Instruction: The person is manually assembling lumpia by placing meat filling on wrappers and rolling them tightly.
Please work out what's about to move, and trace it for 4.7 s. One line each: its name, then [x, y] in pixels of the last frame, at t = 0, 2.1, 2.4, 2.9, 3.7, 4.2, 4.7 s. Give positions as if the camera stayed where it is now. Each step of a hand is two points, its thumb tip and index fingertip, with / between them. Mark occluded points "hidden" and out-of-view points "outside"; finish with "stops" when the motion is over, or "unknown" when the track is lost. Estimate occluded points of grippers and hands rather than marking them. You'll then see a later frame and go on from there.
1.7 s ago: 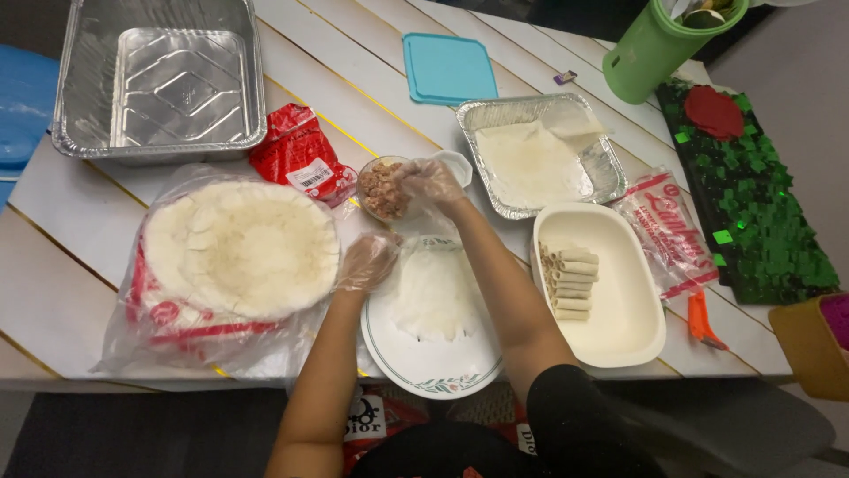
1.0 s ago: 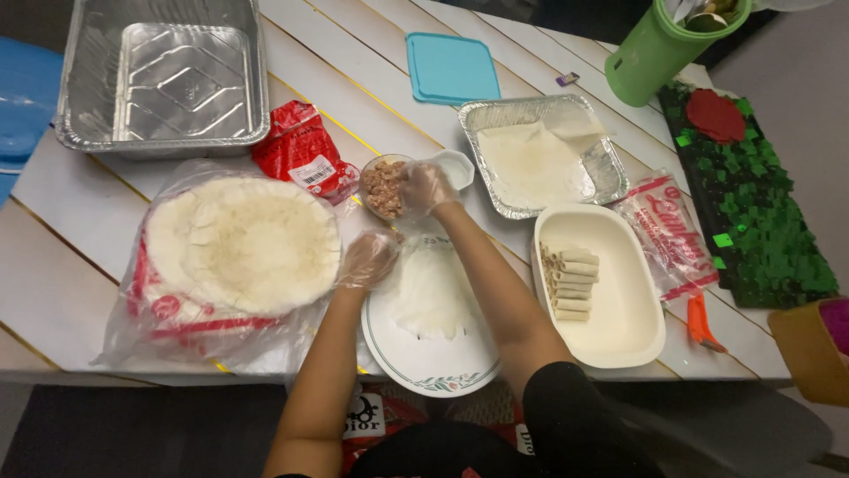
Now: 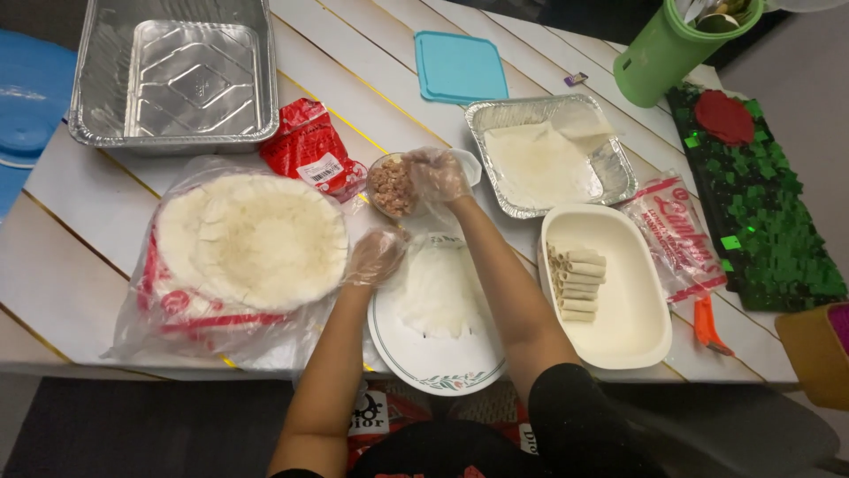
left hand: [379, 232]/[395, 230] [405, 243]/[412, 244] [407, 243]/[412, 244] [410, 246]/[410, 245] [412, 248]/[406, 246] [410, 248]/[402, 245] [384, 238]/[398, 237]
right hand: [410, 168]/[402, 163] [419, 170]/[419, 166] [419, 165]/[419, 165] [418, 171]/[419, 171] [401, 190]/[401, 182] [415, 170]/[409, 162] [412, 186]/[426, 183]

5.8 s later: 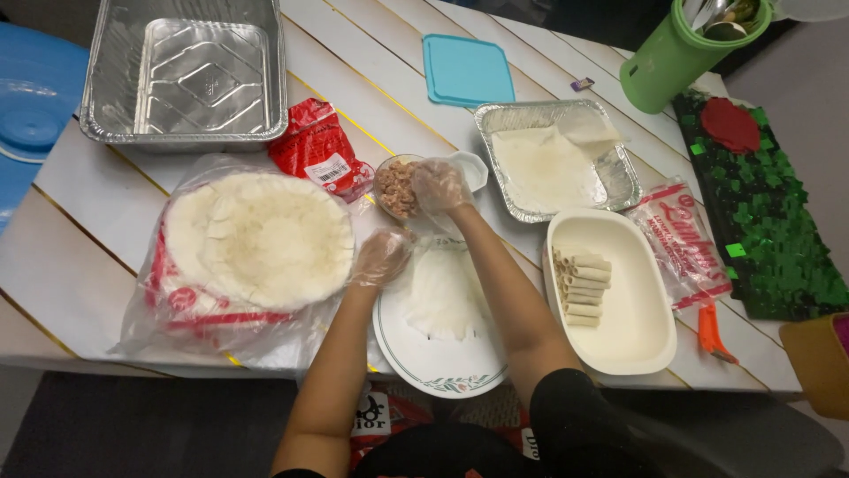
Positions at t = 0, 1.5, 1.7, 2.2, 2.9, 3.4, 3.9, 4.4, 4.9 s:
small portion of ground meat filling: hidden [420, 180] [428, 179] [494, 282] [512, 316] [473, 303] [457, 316] stops
left hand: [406, 245]/[401, 243] [404, 236]/[403, 235] [403, 239]/[403, 238] [413, 266]/[413, 257] [462, 339]/[461, 338] [411, 335]/[409, 330] [429, 320]/[422, 314] [454, 322]/[444, 317] [454, 321]/[448, 315]
right hand: [418, 191]/[413, 173] [413, 171]/[411, 163] [432, 182]/[427, 171] [497, 293]/[488, 272] [506, 323]/[501, 306] [471, 310]/[462, 294] [465, 326]/[459, 296] [450, 321]/[447, 309] [460, 321]/[458, 309]

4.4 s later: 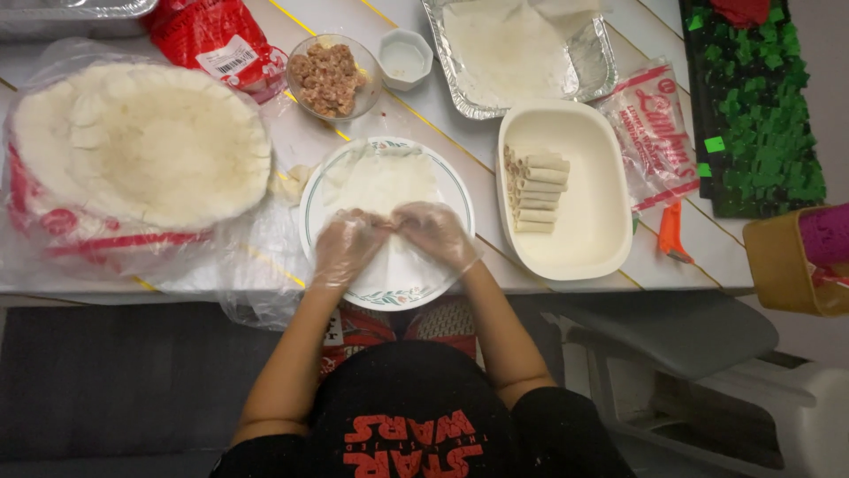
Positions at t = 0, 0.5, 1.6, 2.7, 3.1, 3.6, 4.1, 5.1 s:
left hand: [392, 232]/[382, 227] [392, 231]/[385, 225] [386, 227]/[378, 221] [383, 234]/[380, 220] [385, 230]/[382, 215] [388, 228]/[380, 221] [390, 224]/[389, 215] [383, 223]/[384, 209]
right hand: [393, 231]/[390, 218] [397, 230]/[395, 218] [397, 233]/[393, 219] [408, 227]/[407, 216] [398, 233]/[397, 224] [391, 227]/[393, 219] [404, 230]/[404, 221] [395, 227]/[392, 209]

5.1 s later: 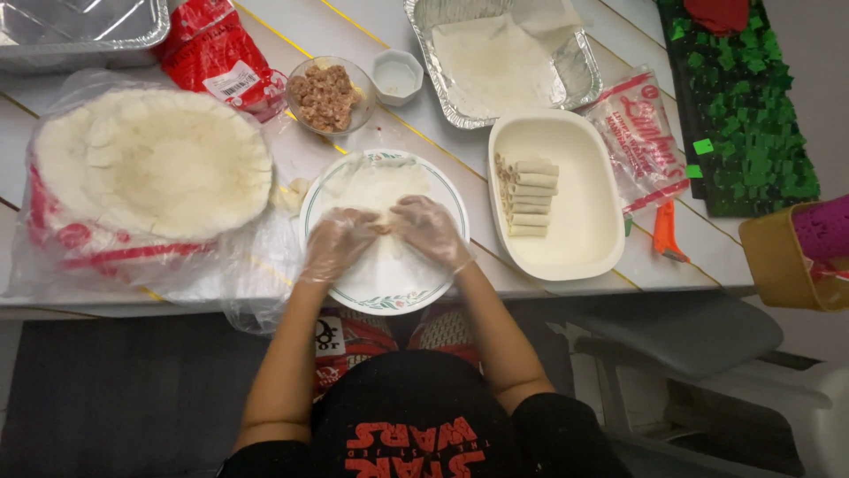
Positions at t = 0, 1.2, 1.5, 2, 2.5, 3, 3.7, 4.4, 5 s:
left hand: [379, 231]/[380, 217] [451, 264]/[443, 262] [451, 269]/[441, 261] [468, 247]/[430, 223] [383, 228]/[371, 215] [377, 234]/[375, 229] [290, 210]/[286, 201] [322, 234]/[329, 225] [353, 236]/[367, 227]
right hand: [391, 234]/[388, 217] [404, 218]/[461, 169] [405, 208]/[451, 166] [403, 216]/[431, 170] [390, 232]/[386, 209] [393, 233]/[386, 220] [378, 232]/[382, 219] [354, 234]/[363, 223] [372, 242]/[372, 215]

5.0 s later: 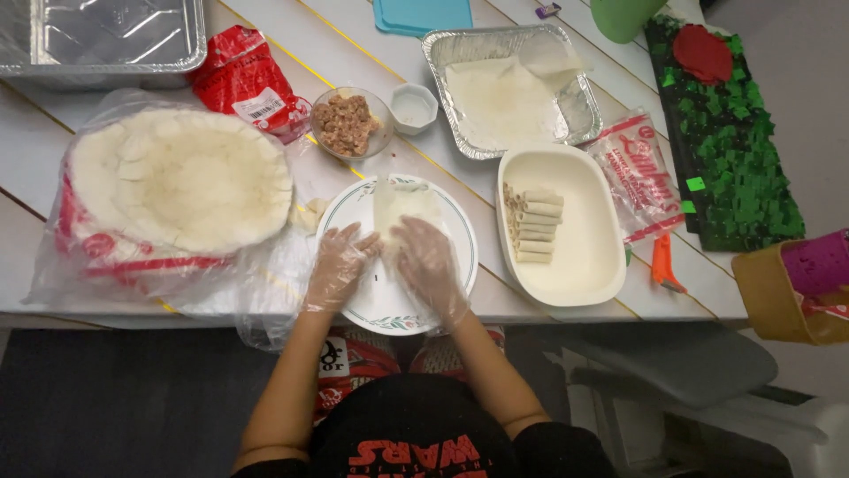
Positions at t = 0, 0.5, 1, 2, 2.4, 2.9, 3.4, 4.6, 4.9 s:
left hand: [367, 256]/[381, 248] [354, 208]/[374, 193] [424, 163]/[414, 150] [358, 255]/[379, 238] [361, 259]/[381, 242] [381, 262]/[394, 250] [441, 186]/[427, 186] [386, 184]/[385, 171] [384, 170]/[378, 173]
right hand: [389, 262]/[390, 237] [396, 266]/[389, 249] [430, 256]/[423, 244] [396, 138]/[402, 131] [393, 220]/[376, 200] [424, 229]/[407, 211] [474, 272]/[461, 251] [408, 267]/[406, 247] [393, 271]/[397, 250]

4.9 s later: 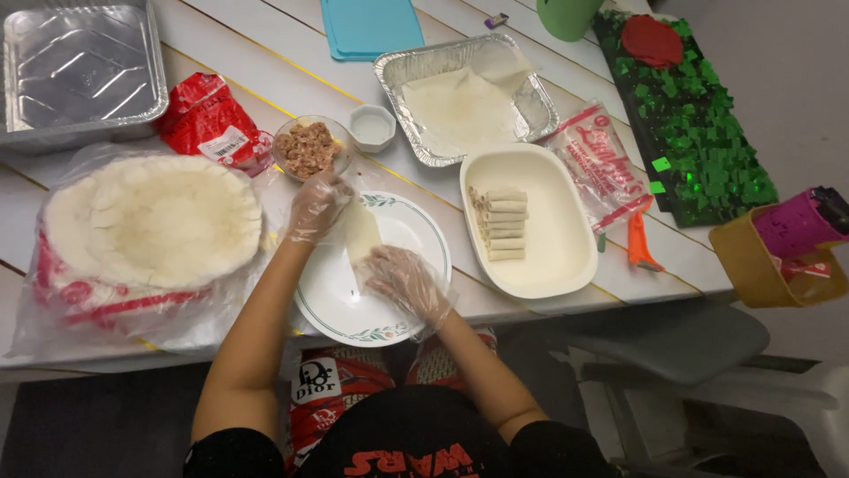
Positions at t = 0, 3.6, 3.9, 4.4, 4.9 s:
left hand: [350, 189]/[346, 193] [329, 277]/[349, 263] [322, 236]/[338, 215] [339, 294]/[357, 277] [357, 274]/[354, 271]
right hand: [368, 285]/[371, 264] [376, 195]/[358, 181] [410, 230]/[380, 226] [401, 273]/[363, 254] [395, 280]/[365, 264]

